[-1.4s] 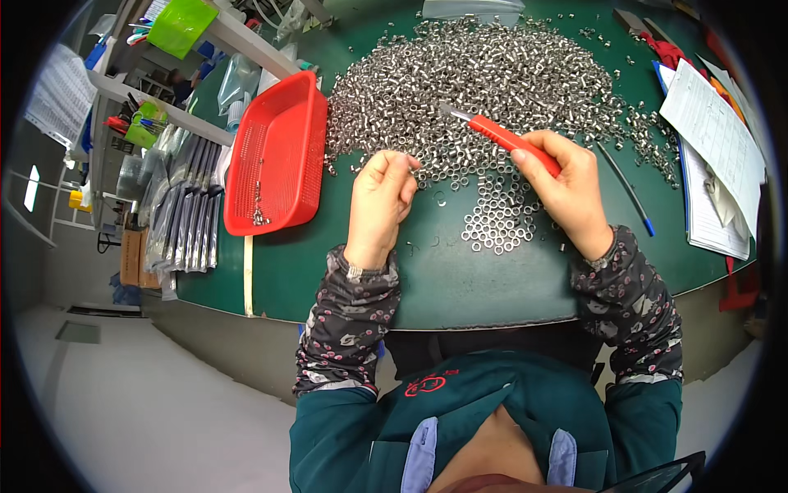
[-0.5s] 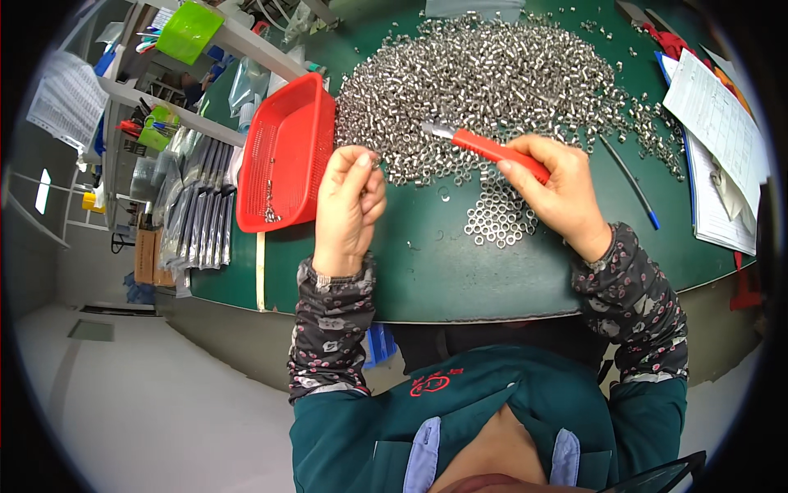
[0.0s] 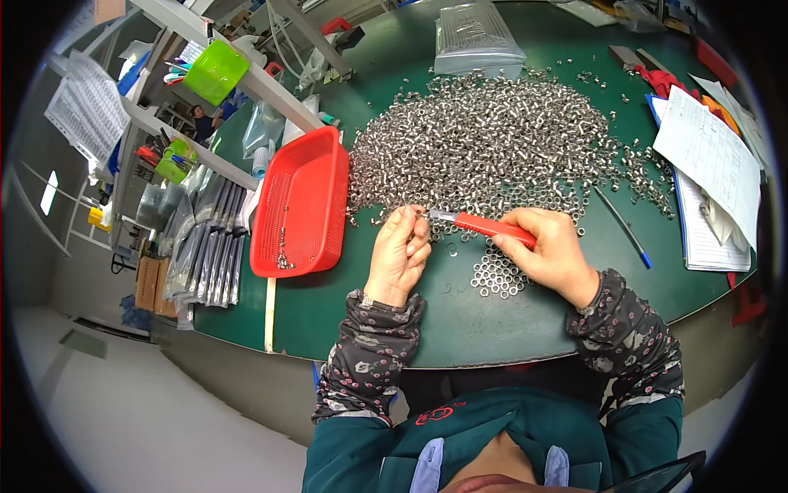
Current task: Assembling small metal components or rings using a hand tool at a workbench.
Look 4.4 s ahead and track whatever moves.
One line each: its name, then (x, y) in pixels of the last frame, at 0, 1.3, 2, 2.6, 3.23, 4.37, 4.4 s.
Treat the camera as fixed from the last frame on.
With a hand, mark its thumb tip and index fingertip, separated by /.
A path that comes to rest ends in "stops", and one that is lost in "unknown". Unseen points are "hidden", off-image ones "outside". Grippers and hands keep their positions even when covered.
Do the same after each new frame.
red utility knife: (485, 227) (495, 216) (499, 204) (489, 224) (484, 232) stops
left hand: (403, 209)/(417, 209) (411, 209)/(424, 214) (466, 241)/(453, 237) (416, 213)/(423, 212) (414, 211)/(426, 210) stops
right hand: (498, 241)/(505, 229) (504, 229)/(508, 222) (509, 216)/(510, 209) (499, 235)/(504, 229) (493, 243)/(500, 236) (497, 242)/(506, 231) (497, 241)/(506, 230)

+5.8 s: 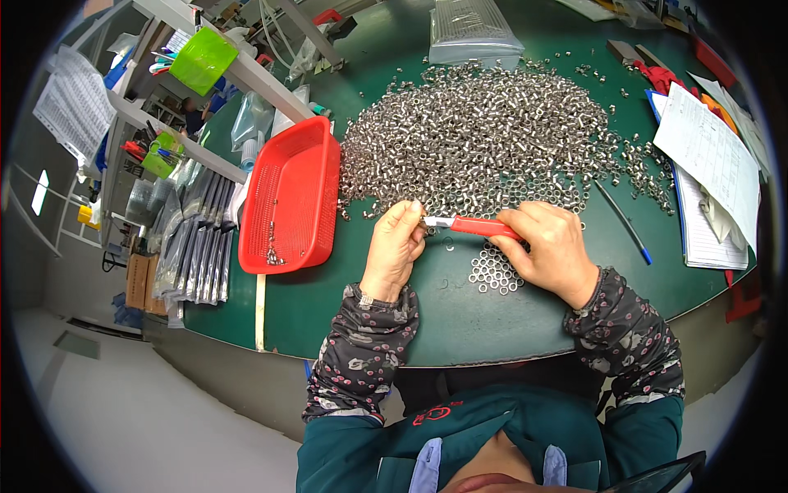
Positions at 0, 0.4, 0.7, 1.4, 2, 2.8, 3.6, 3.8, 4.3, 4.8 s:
red utility knife: (481, 227) (479, 232) (480, 233) (486, 233) (485, 220) (484, 226) (485, 220) (486, 220) (485, 219) (488, 250)
small metal ring: (422, 218) (422, 225) (426, 232) (436, 241) (426, 216) (427, 213) (425, 214) (426, 214) (427, 213) (409, 208)
left hand: (412, 203)/(422, 215) (418, 209)/(413, 230) (424, 219)/(418, 234) (438, 231)/(425, 245) (412, 206)/(424, 209) (413, 210)/(418, 205) (413, 209)/(425, 209) (413, 208)/(424, 209) (414, 204)/(424, 213) (394, 198)/(412, 211)
right hand: (500, 240)/(507, 223) (500, 243)/(505, 224) (502, 244)/(508, 226) (512, 240)/(512, 220) (508, 233)/(514, 211) (496, 237)/(501, 231) (503, 230)/(510, 218) (501, 232)/(511, 218) (505, 232)/(511, 214) (502, 257)/(505, 241)

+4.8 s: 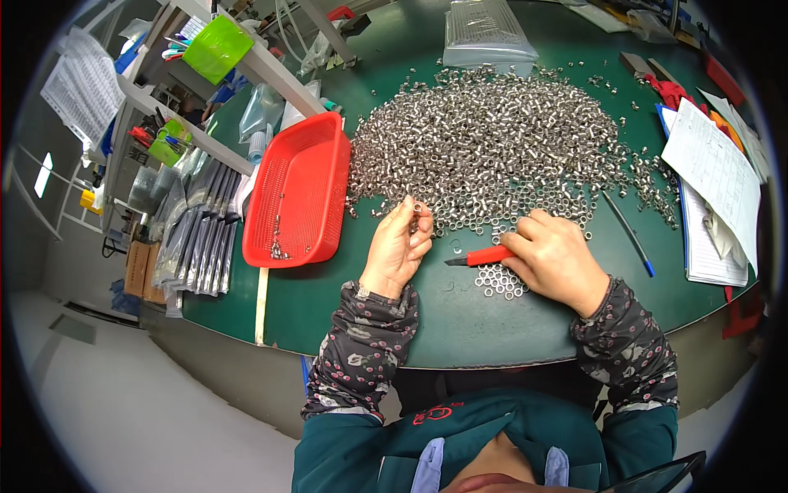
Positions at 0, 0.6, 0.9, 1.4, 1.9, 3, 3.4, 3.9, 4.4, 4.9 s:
red utility knife: (495, 254) (489, 242) (488, 244) (487, 246) (497, 223) (501, 213) (501, 214) (505, 208) (504, 206) (500, 217)
left hand: (403, 198)/(421, 212) (410, 199)/(425, 204) (413, 202)/(428, 198) (413, 201)/(427, 196) (419, 203)/(432, 199) (418, 203)/(433, 196) (415, 203)/(428, 201) (422, 205)/(425, 217) (475, 236)/(475, 225) (422, 208)/(428, 206)
right hand: (509, 262)/(512, 246) (508, 254)/(515, 237) (506, 255)/(516, 239) (506, 256)/(514, 239) (512, 234)/(520, 225) (515, 228)/(522, 214) (514, 229)/(521, 215) (520, 223)/(526, 208) (519, 222)/(526, 207) (515, 230)/(520, 218)

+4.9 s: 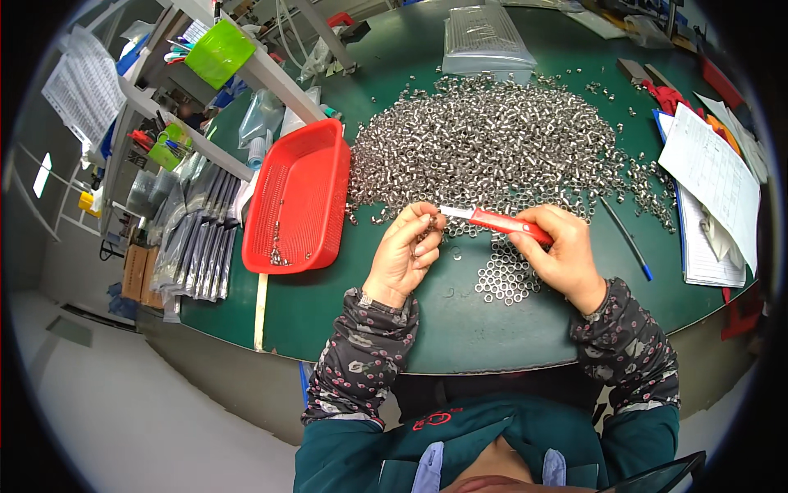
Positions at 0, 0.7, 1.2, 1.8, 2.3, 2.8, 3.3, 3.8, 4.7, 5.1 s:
red utility knife: (500, 223) (493, 233) (492, 236) (494, 232) (495, 230) (495, 230) (495, 230) (493, 233) (492, 240) (491, 240)
left hand: (423, 215)/(429, 213) (420, 210)/(431, 211) (423, 214)/(433, 214) (423, 214)/(435, 216) (426, 214)/(436, 217) (426, 213)/(438, 217) (426, 211)/(437, 218) (425, 210)/(436, 222) (426, 211)/(435, 226) (428, 211)/(436, 231)
right hand: (515, 237)/(520, 224) (508, 244)/(516, 233) (505, 246)/(514, 240) (508, 243)/(517, 231) (511, 241)/(521, 228) (515, 242)/(522, 226) (514, 244)/(522, 227) (513, 243)/(521, 227) (505, 249)/(517, 240) (511, 250)/(518, 237)

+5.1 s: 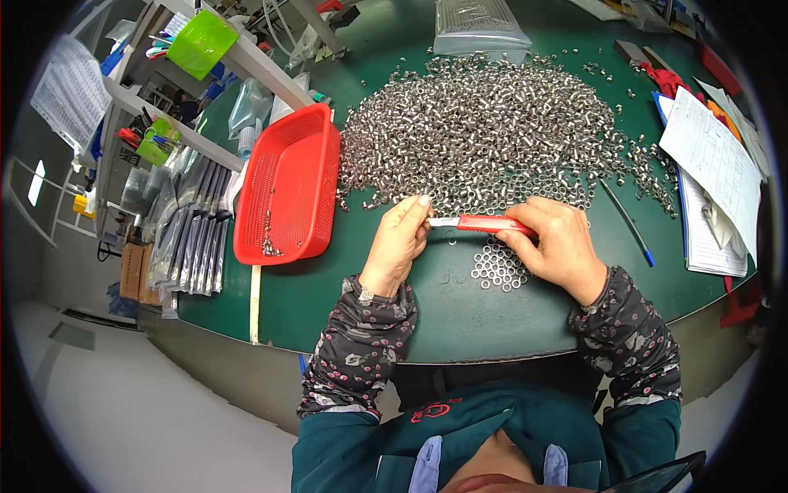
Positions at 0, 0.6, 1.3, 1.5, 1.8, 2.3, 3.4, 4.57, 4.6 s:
red utility knife: (486, 224) (487, 226) (490, 228) (489, 227) (493, 219) (490, 217) (489, 216) (494, 205) (496, 205)
small metal ring: (428, 216) (433, 223) (441, 234) (443, 234) (438, 217) (424, 204) stops
left hand: (420, 195)/(429, 216) (429, 205)/(424, 232) (443, 221)/(430, 243) (444, 223)/(431, 243) (430, 204)/(436, 223) (410, 196)/(418, 194) (416, 202)/(429, 202) (414, 192)/(430, 211) (413, 192)/(430, 212)
right hand: (508, 234)/(514, 221) (508, 235)/(517, 222) (515, 238)/(518, 215) (517, 234)/(518, 215) (517, 229)/(519, 207) (504, 230)/(512, 218) (507, 227)/(514, 212) (513, 221)/(519, 208) (516, 218)/(521, 205)

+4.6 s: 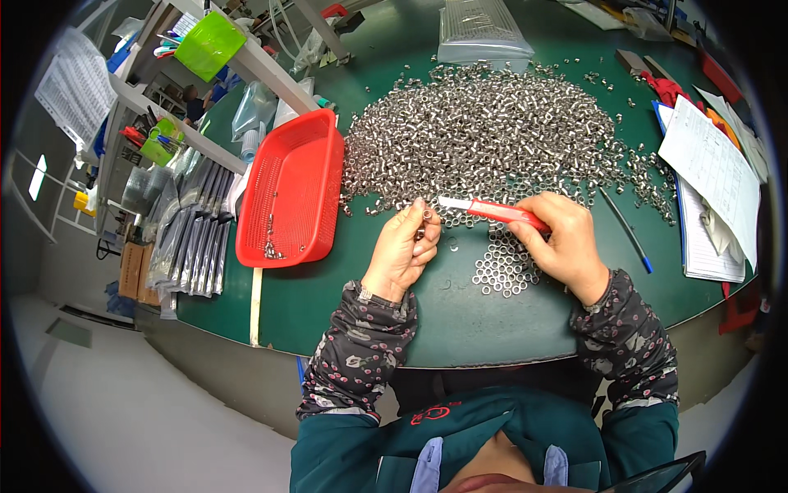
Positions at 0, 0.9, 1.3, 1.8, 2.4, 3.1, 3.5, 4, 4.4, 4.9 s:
red utility knife: (497, 213) (517, 189) (510, 199) (510, 199) (497, 216) (495, 222) (497, 221) (494, 222) (493, 223) (491, 228)
small metal ring: hidden hidden hidden (457, 219) (431, 206) (436, 212) (436, 212) (435, 214) (434, 216) (435, 222)
left hand: (416, 198)/(433, 219) (444, 219)/(446, 224) (469, 233)/(461, 222) (452, 220)/(454, 216) (420, 204)/(429, 195) (423, 205)/(434, 204) (425, 204)/(436, 206) (424, 203)/(434, 211) (422, 202)/(434, 213) (428, 207)/(427, 225)
right hand: (518, 226)/(523, 213) (533, 205)/(541, 195) (527, 213)/(535, 200) (526, 212)/(535, 200) (513, 229)/(522, 215) (510, 235)/(518, 224) (511, 232)/(520, 219) (512, 232)/(521, 218) (511, 235)/(520, 221) (511, 239)/(519, 221)

